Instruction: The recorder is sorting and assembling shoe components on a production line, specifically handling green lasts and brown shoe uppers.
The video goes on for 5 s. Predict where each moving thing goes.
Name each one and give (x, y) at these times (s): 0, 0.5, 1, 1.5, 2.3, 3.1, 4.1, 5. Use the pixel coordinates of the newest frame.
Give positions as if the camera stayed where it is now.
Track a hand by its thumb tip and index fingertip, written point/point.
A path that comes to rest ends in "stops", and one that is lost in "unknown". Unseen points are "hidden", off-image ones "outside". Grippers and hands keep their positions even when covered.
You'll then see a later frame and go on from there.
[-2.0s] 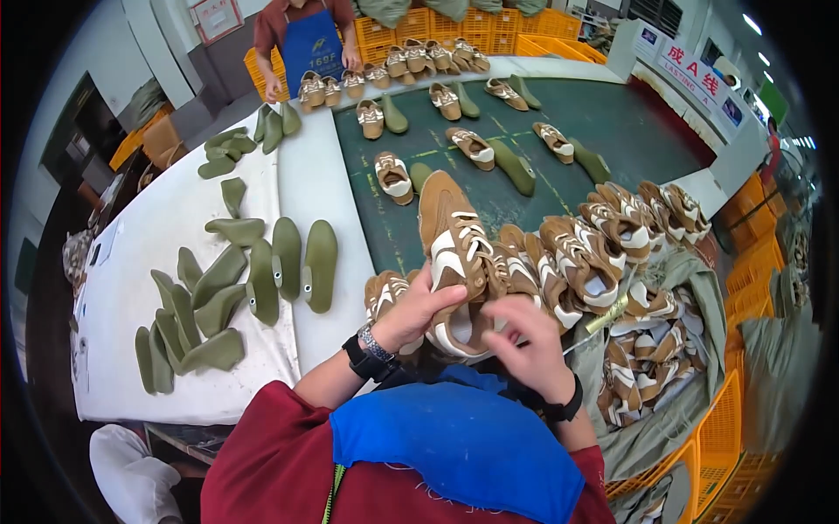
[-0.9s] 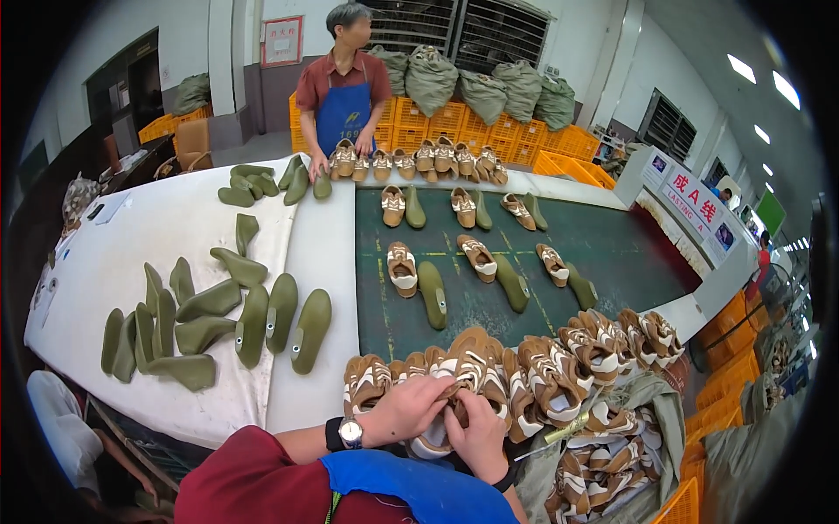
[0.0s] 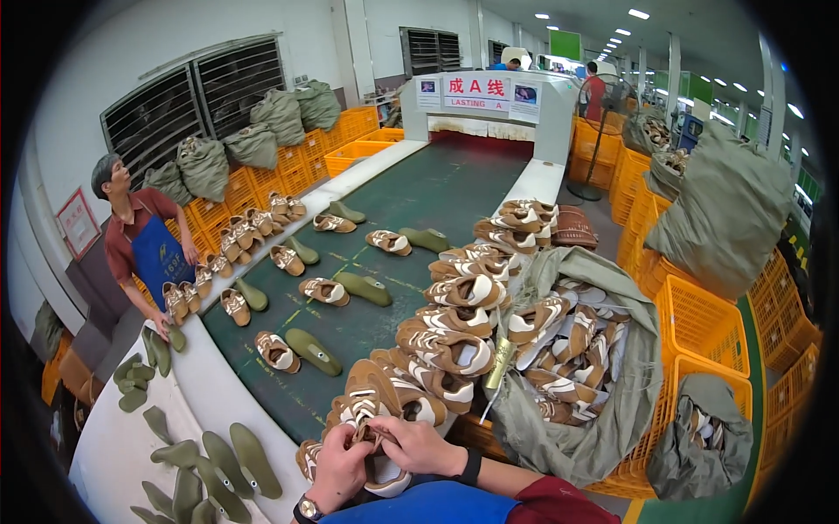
brown shoe upper with white stripes: (374, 413) (353, 430) (375, 414) (393, 406) (386, 413) (394, 410) (401, 409) (366, 398)
green shoe last: (254, 460) (254, 460) (254, 460) (241, 444) (288, 455) (278, 448) (271, 401) (314, 380)
green shoe last: (225, 462) (225, 462) (225, 462) (215, 450) (262, 473) (253, 469) stops
green shoe last: (220, 490) (220, 490) (220, 490) (220, 490) (233, 489) (240, 492) stops
left hand: (362, 454)/(371, 446) (349, 458)/(354, 449) (304, 445)/(277, 427) (245, 460)/(230, 460) (244, 499)/(233, 502) (292, 464)/(268, 461) (278, 408)/(267, 399) (382, 470)/(374, 437)
right hand: (384, 440)/(374, 420) (384, 462)/(375, 440) (404, 424)/(415, 415) (420, 410)/(430, 407) (413, 419)/(423, 413) (421, 412)/(431, 410) (425, 428)/(438, 417) (380, 467)/(385, 450)

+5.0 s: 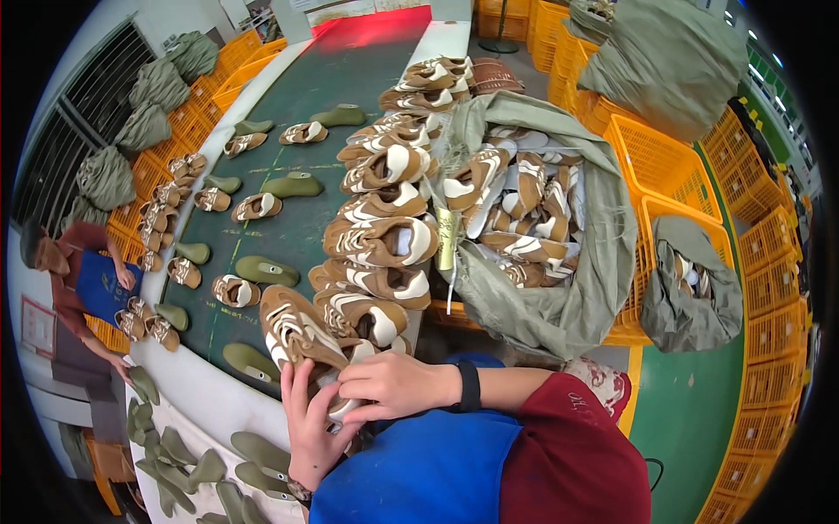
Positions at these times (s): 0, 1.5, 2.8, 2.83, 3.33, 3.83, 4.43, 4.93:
brown shoe upper with white stripes: (304, 343) (307, 318) (324, 289) (324, 289) (301, 332) (254, 392) (247, 387) (237, 383)
brown shoe upper with white stripes: (477, 181) (486, 183) (482, 227) (479, 227) (485, 202) (356, 314) (366, 300) (366, 300)
brown shoe upper with white stripes: hidden hidden hidden hidden hidden (476, 208) (491, 204) (530, 212)
left hand: (359, 415)/(332, 386) (349, 379)/(317, 360) (371, 347)/(336, 326) (371, 348)/(336, 326) (353, 378)/(316, 364) (306, 426)/(270, 420) (296, 427)/(261, 421) (269, 415)/(240, 407)
right hand: (352, 418)/(348, 397) (495, 205)/(500, 197) (500, 219)/(493, 219) (494, 224)/(488, 221) (491, 214)/(497, 199) (373, 310)/(360, 279) (469, 221)/(496, 201) (543, 220)/(553, 207)

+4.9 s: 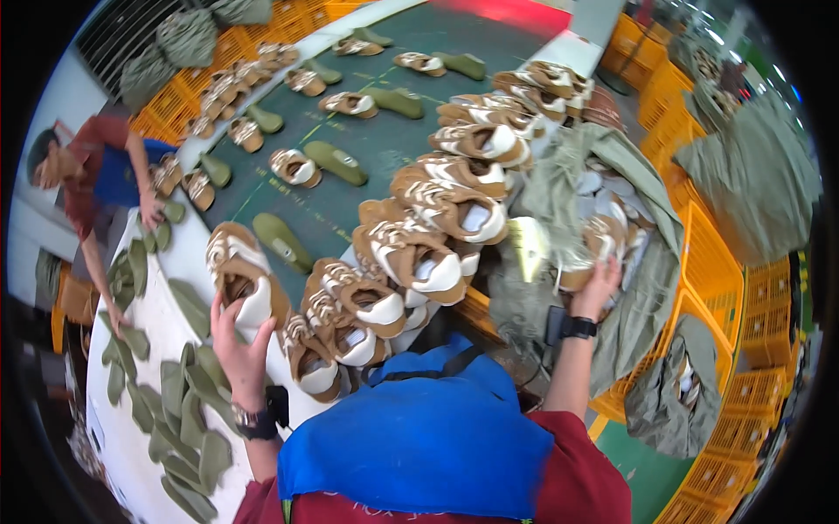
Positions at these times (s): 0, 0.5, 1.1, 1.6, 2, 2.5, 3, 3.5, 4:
brown shoe upper with white stripes: (246, 279) (242, 277) (222, 279) (243, 238) (256, 226) stops
brown shoe upper with white stripes: (593, 249) (644, 187) (436, 206) (430, 209) (429, 208) (361, 288) (376, 290) stops
left hand: (266, 324)/(240, 305) (264, 316)/(238, 297) (242, 296)/(222, 283) (269, 255)/(253, 243) (263, 273)/(253, 255) (328, 332)/(311, 294) (368, 317)/(370, 284) (394, 330)/(401, 305) (388, 329)/(393, 307)
right hand: (599, 262)/(612, 255) (652, 229)/(664, 213) (472, 184)/(466, 181) (489, 261)/(487, 207) (467, 252)/(470, 210) (398, 317)/(403, 272) (511, 344)/(526, 310) (586, 265)/(580, 274) (693, 332)/(689, 333)

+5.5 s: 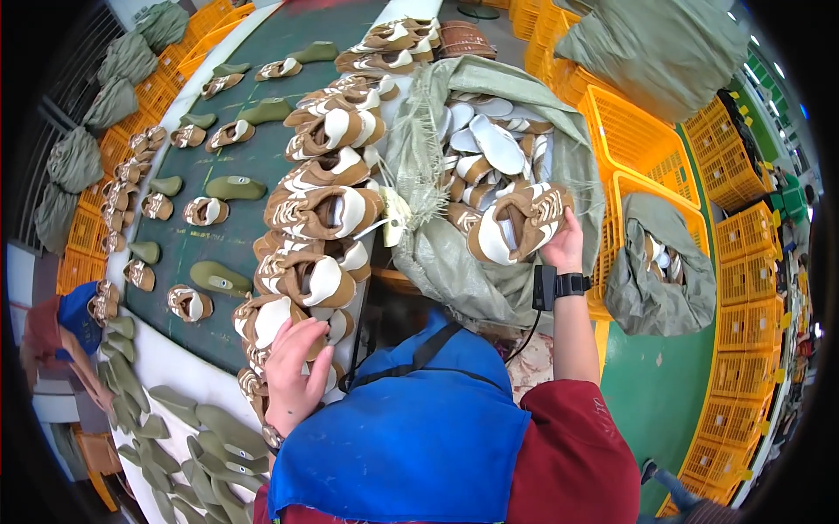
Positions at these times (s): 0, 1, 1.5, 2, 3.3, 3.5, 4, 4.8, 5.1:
green shoe last: (231, 431) (231, 431) (231, 431) (231, 431) (231, 431) (231, 431) (231, 431) (217, 378) (214, 332)
brown shoe upper with white stripes: (519, 223) (334, 263) (258, 264) (224, 336) (236, 353) (229, 338) (206, 351) (253, 262) (285, 251)
left hand: (327, 349)/(322, 327) (247, 308)/(301, 290) (312, 356)/(285, 344) (271, 386)/(230, 380) (274, 401)/(233, 376) (297, 407)/(251, 374) (268, 396)/(231, 387) (206, 399)/(199, 394) (225, 342)/(214, 337)
right hand: (568, 208)/(550, 197) (391, 195)/(377, 184) (332, 284)/(320, 220) (279, 347)/(239, 317) (270, 346)/(262, 352) (257, 328)/(246, 331) (279, 395)/(258, 376) (296, 302)/(304, 275) (334, 302)/(331, 272)

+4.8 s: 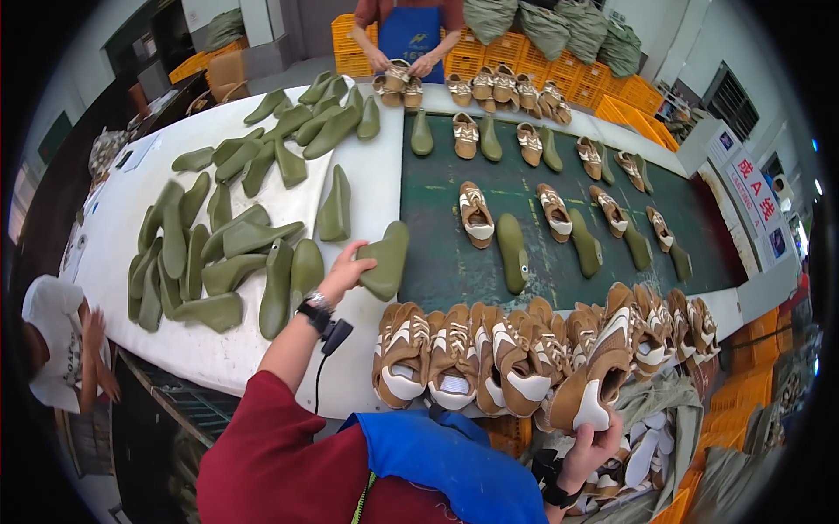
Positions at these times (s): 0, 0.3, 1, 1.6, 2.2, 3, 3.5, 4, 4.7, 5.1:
green shoe last: (384, 259) (420, 238) (444, 249) stops
brown shoe upper with white stripes: (596, 367) (601, 385) (505, 319) (446, 254) (464, 268) (480, 269) (477, 269) (461, 274) (484, 278) (490, 285)
brown shoe upper with white stripes: hidden hidden hidden (571, 475) (592, 468) (607, 475) stops
brown shoe upper with white insole: hidden hidden hidden hidden hidden (561, 489) (599, 485) (614, 440) stops
brown shoe upper with white insole: hidden hidden hidden hidden hidden hidden hidden hidden (571, 499) (612, 490)
left hand: (371, 261)/(368, 245) (426, 265)/(424, 248) (464, 404)/(477, 375) (427, 291)/(433, 239) (449, 299)/(458, 243) (465, 302)/(477, 248) (462, 299)/(473, 247) (444, 303)/(453, 248) (467, 311)/(482, 255) (470, 319)/(484, 262)
right hand: (583, 424)/(593, 413) (577, 443)/(594, 430) (478, 406)/(494, 386) (526, 462)/(542, 458) (556, 472)/(557, 469) (530, 486)/(530, 489) (630, 494)/(627, 499) (598, 494)/(598, 494) (553, 508)/(554, 504) (599, 507)/(605, 497)

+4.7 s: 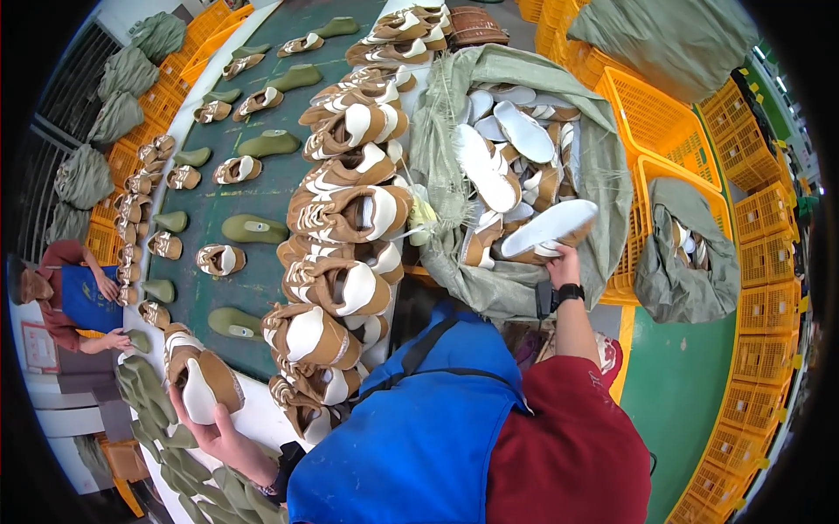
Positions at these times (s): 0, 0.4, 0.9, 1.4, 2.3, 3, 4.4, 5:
brown shoe upper with white stripes: (202, 375) (207, 370) (211, 405) (217, 344) (199, 317) stops
brown shoe upper with white insole: (548, 229) (538, 197) (487, 181) (474, 177) (485, 177) stops
large grey-green woven sack: (519, 181) (519, 181) (519, 181) (519, 181) (519, 181) (507, 173) (516, 165) (513, 155)
left hand: (217, 408)/(175, 387) (223, 405)/(181, 386) (237, 414)/(217, 411) (235, 344)/(219, 339) (258, 431)/(244, 401) (427, 353)/(424, 322) (611, 265)/(597, 258) (468, 221)/(434, 213)
right hand: (556, 245)/(553, 241) (565, 208)/(555, 196) (489, 181)/(501, 151) (505, 201)/(504, 180) (508, 255)/(524, 233) (579, 220)/(614, 212) (621, 177)/(623, 161) (611, 159)/(604, 154)

